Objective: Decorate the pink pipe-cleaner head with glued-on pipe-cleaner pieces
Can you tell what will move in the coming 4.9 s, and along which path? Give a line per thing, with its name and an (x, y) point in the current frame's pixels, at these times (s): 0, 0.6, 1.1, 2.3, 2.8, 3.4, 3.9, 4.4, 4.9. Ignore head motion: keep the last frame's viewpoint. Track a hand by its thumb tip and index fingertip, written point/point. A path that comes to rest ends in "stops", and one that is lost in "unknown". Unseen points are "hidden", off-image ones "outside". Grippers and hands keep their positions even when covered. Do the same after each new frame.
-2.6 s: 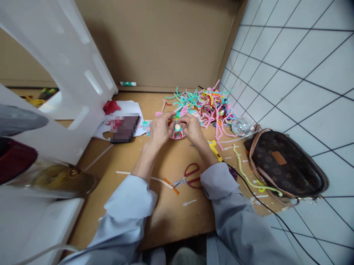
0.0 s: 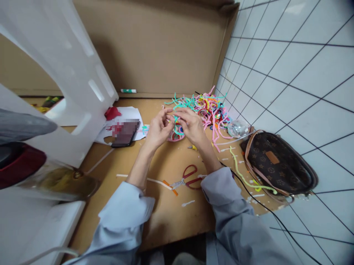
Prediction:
long teal pipe cleaner: (177, 112) (181, 116) (165, 114) (160, 116) (186, 128) (193, 131) (185, 156) (176, 167) (164, 168)
short teal pipe-cleaner piece: hidden hidden hidden hidden hidden hidden (144, 139) (144, 136) (152, 140)
red-handled scissors: (187, 179) (187, 179) (184, 180) (174, 152) (176, 155) (177, 157) (175, 171) (169, 186) (169, 186)
translucent white glue stick: (148, 179) (148, 179) (148, 179) (148, 179) (148, 179) (148, 179) (148, 179) (148, 179) (172, 152)
left hand: (177, 121)/(174, 112) (175, 138)/(172, 140) (152, 139)/(151, 140) (151, 138)/(150, 138) (167, 150)/(165, 151) (168, 153)/(166, 155) (141, 136)/(139, 138) (139, 133)/(137, 135) (149, 135)/(147, 137)
right hand: (180, 119)/(171, 117) (177, 131)/(168, 131) (189, 174)/(185, 172) (165, 158)/(167, 143) (168, 158)/(169, 146) (171, 158)/(169, 149) (175, 175)/(169, 165) (181, 168)/(172, 164) (154, 167)/(146, 170)

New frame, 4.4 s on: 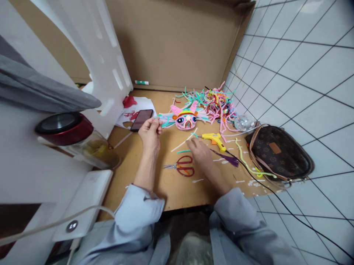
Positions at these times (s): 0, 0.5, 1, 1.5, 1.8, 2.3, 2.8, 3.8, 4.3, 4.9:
long teal pipe cleaner: (188, 150) (180, 149) (171, 148) (160, 146) stops
short teal pipe-cleaner piece: (163, 120) (170, 124) (172, 125) (183, 130) (187, 131) (187, 123) (187, 121) (188, 121) (188, 118) (189, 116)
left hand: (160, 117)/(157, 119) (169, 119)/(166, 121) (170, 121)/(166, 122) (183, 127)/(178, 127) (187, 126)/(181, 126) (186, 121)/(184, 121) (183, 117)/(183, 116) (184, 118)/(188, 117) (184, 114)/(184, 113) (189, 115)/(187, 113)
right hand: (191, 152)/(183, 149) (167, 151)/(160, 153) (180, 144)/(175, 145) (188, 129)/(186, 127) (190, 126)/(191, 126) (192, 121)/(188, 119) (191, 117)/(188, 114) (191, 117)/(185, 117) (192, 115)/(190, 112) (190, 114)/(189, 112)

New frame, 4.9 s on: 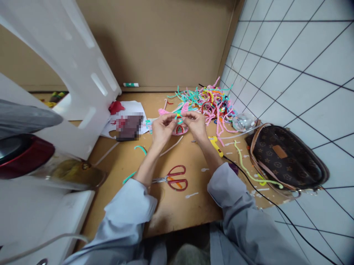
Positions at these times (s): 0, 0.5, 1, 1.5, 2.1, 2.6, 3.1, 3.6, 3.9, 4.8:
left hand: (179, 120)/(177, 117) (176, 120)/(171, 117) (174, 123)/(176, 121) (172, 126)/(177, 123) (173, 126)/(176, 126) (175, 122)/(171, 127) (171, 115)/(167, 122) (173, 117)/(170, 125) (173, 118)/(170, 127) (168, 119)/(165, 126)
right hand: (181, 117)/(180, 116) (182, 120)/(176, 118) (182, 122)/(175, 122) (182, 124)/(176, 124) (183, 124)/(177, 124) (180, 120)/(174, 116) (178, 118)/(175, 115) (173, 124)/(174, 120) (174, 125)/(172, 116) (173, 125)/(174, 121)

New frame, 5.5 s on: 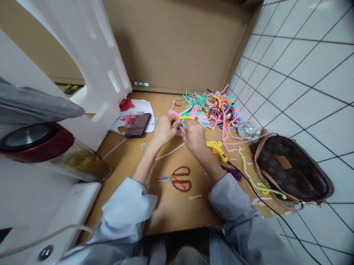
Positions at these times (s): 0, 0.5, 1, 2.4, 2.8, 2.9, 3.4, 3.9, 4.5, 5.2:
short teal pipe-cleaner piece: (183, 124) (183, 125) (186, 129) (186, 128) (187, 129) (187, 130) (176, 139) (174, 138) (178, 138) (180, 142)
yellow hot glue gun: (217, 148) (217, 148) (217, 148) (217, 148) (217, 148) (217, 148) (213, 146) (213, 146) (214, 135) (208, 135)
left hand: (178, 123)/(176, 128) (179, 121)/(178, 126) (184, 124)/(179, 129) (185, 123)/(182, 128) (187, 124)/(184, 128) (187, 125)/(185, 130) (176, 136)/(172, 138) (173, 135)/(167, 135) (176, 137)/(170, 138) (179, 139)/(174, 141)
right hand: (184, 128)/(182, 125) (183, 127)/(182, 124) (188, 123)/(184, 124) (187, 125)/(186, 126) (188, 126)/(186, 127) (188, 127)/(187, 127) (218, 139)/(217, 139) (212, 149)/(219, 147) (208, 139)/(217, 138) (206, 139)/(211, 136)

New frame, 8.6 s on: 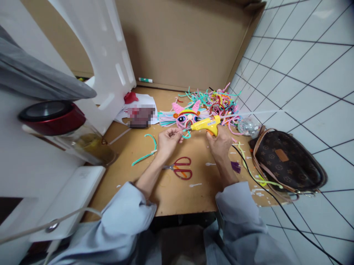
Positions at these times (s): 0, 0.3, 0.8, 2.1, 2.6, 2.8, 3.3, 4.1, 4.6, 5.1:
yellow hot glue gun: (207, 124) (207, 124) (206, 125) (208, 137) (215, 141) stops
left hand: (186, 132)/(181, 134) (187, 131)/(181, 134) (186, 131)/(181, 134) (185, 131)/(179, 132) (189, 133)/(184, 134) (188, 134)/(184, 135) (186, 137)/(187, 136) (186, 139)/(189, 139) stops
right hand: (210, 132)/(212, 130) (210, 132)/(211, 129) (210, 132)/(211, 129) (209, 133)/(211, 133) (191, 137)/(189, 137) (191, 137)/(189, 137) (195, 137)/(189, 137) (194, 140)/(191, 136) (193, 139)/(188, 139) (193, 141)/(187, 141)

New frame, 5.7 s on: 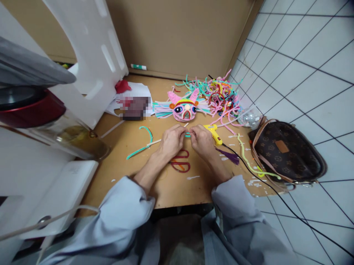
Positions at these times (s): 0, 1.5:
left hand: (184, 133)/(189, 134) (184, 128)/(182, 130)
right hand: (192, 134)/(186, 133) (191, 129)/(189, 121)

